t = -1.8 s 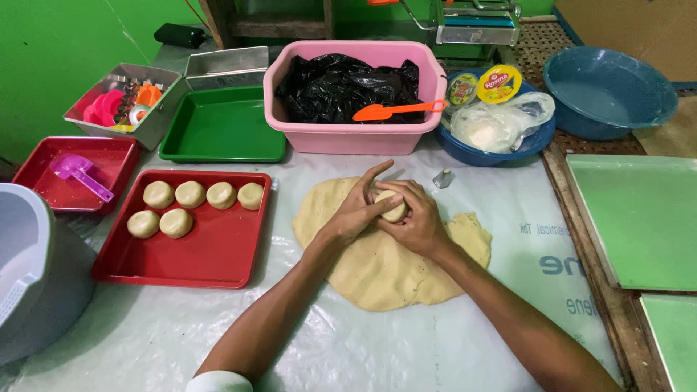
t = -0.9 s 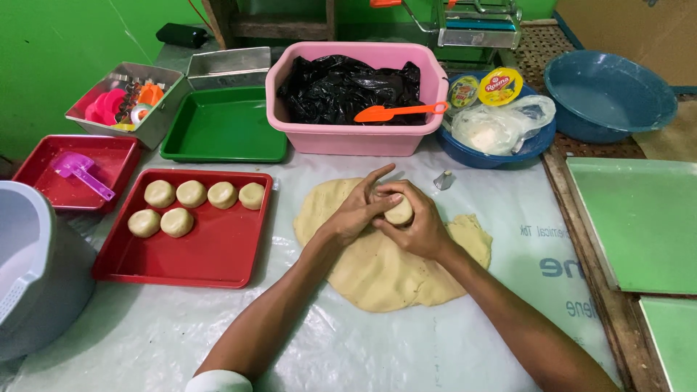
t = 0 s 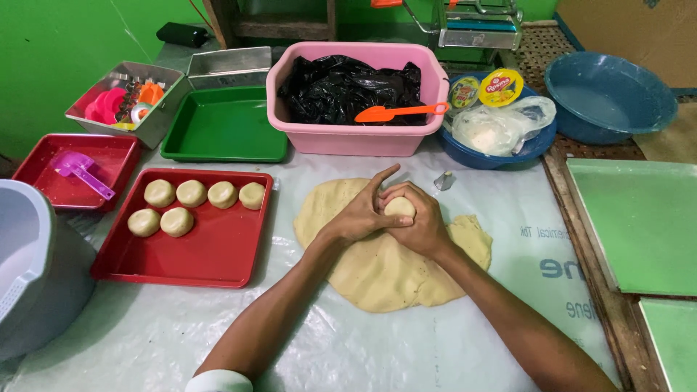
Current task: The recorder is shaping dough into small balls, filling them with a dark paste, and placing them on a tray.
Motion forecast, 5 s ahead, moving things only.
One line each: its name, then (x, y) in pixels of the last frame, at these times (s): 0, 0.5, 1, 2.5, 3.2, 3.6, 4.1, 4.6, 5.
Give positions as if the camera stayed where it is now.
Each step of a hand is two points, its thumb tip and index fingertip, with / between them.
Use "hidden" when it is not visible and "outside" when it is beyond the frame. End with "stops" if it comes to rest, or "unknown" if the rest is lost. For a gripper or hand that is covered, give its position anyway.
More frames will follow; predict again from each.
round dough ball: (400, 210) (399, 206) (390, 206) (393, 199) (387, 200) (383, 200) stops
left hand: (407, 223)/(399, 163) (401, 205)/(392, 165) (406, 214)/(398, 165) (399, 200)/(390, 164) (410, 221)/(398, 168) (403, 215)/(392, 163) (399, 218)/(390, 162) (402, 219)/(393, 165) (405, 214)/(389, 161)
right hand: (382, 217)/(382, 202) (385, 218)/(383, 198) (379, 218)/(383, 191) (382, 216)/(384, 184) (393, 204)/(383, 190) (383, 209)/(376, 191) (387, 209)/(376, 190) (387, 211)/(377, 192) (383, 217)/(387, 180)

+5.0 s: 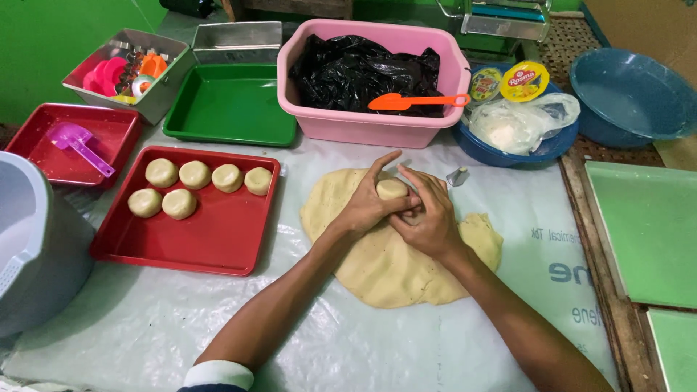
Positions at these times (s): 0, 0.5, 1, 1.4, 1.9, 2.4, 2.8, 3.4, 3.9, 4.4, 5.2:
round dough ball: (392, 192) (392, 195) (408, 193) (408, 193) (410, 196) (581, 152) (408, 136) (310, 137) (193, 203) stops
left hand: (414, 206)/(401, 151) (403, 187)/(393, 149) (410, 195)/(393, 150) (413, 197)/(398, 151) (418, 198)/(405, 152) (492, 150)/(503, 146) (518, 199)/(531, 190) (538, 182)/(544, 183) (494, 207)/(508, 192) (381, 162)/(398, 160) (361, 155)/(360, 147)
right hand: (392, 208)/(399, 171) (384, 213)/(395, 179) (395, 203)/(405, 171) (401, 207)/(404, 177) (394, 203)/(402, 180) (573, 154)/(589, 121) (413, 175)/(408, 118) (310, 154)/(312, 125) (389, 135)/(378, 96) (406, 185)/(410, 159) (376, 202)/(377, 176)

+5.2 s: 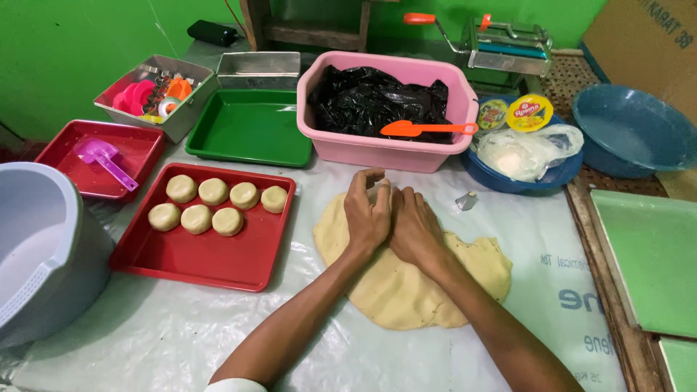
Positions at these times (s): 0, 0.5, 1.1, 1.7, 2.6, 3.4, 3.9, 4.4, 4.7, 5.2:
rough lump of dough: hidden hidden hidden (429, 201) (409, 202) (390, 205) (381, 199) (388, 201) (392, 205) (396, 208)
left hand: (387, 181)/(385, 173) (400, 187)/(391, 177) (399, 184)/(394, 181) (398, 184)/(393, 185) (376, 175)/(397, 167) (408, 194)/(411, 176) (392, 191)/(395, 166) (408, 198)/(408, 174) (389, 181)/(405, 173) (401, 194)/(407, 171)
right hand: (394, 225)/(396, 200) (405, 217)/(401, 208) (403, 187)/(410, 214) (440, 170)/(426, 201) (433, 170)/(405, 185) (417, 195)/(420, 155) (429, 192)/(428, 183) (429, 230)/(428, 222) (432, 225)/(429, 227) (438, 221)/(433, 225)

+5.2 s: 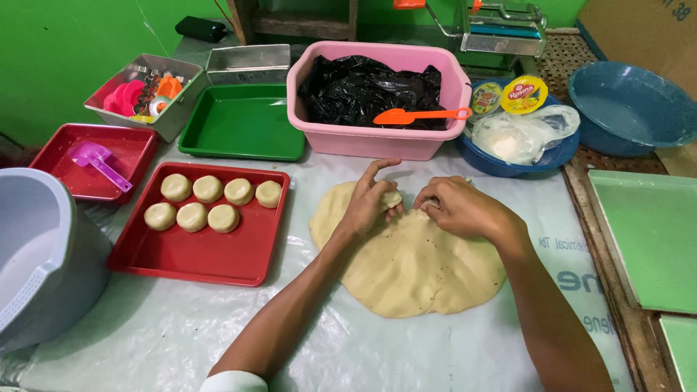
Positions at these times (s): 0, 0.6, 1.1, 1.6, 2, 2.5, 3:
rough lump of dough: (389, 198) (372, 193) (382, 193) (385, 199) stops
small pinch of dough: (423, 211) (402, 176) hidden hidden hidden hidden hidden
left hand: (393, 183)/(399, 160) (367, 164)/(393, 155) (405, 181)/(407, 163) (390, 191)/(399, 160) (384, 183)/(390, 156) (391, 176)/(390, 157) (397, 175)/(401, 166)
right hand: (430, 209)/(426, 214) (408, 186)/(397, 167) (399, 196)/(392, 162) (419, 167)/(415, 155) (391, 194)/(392, 196) (394, 205)/(404, 203) (394, 213)/(404, 211)

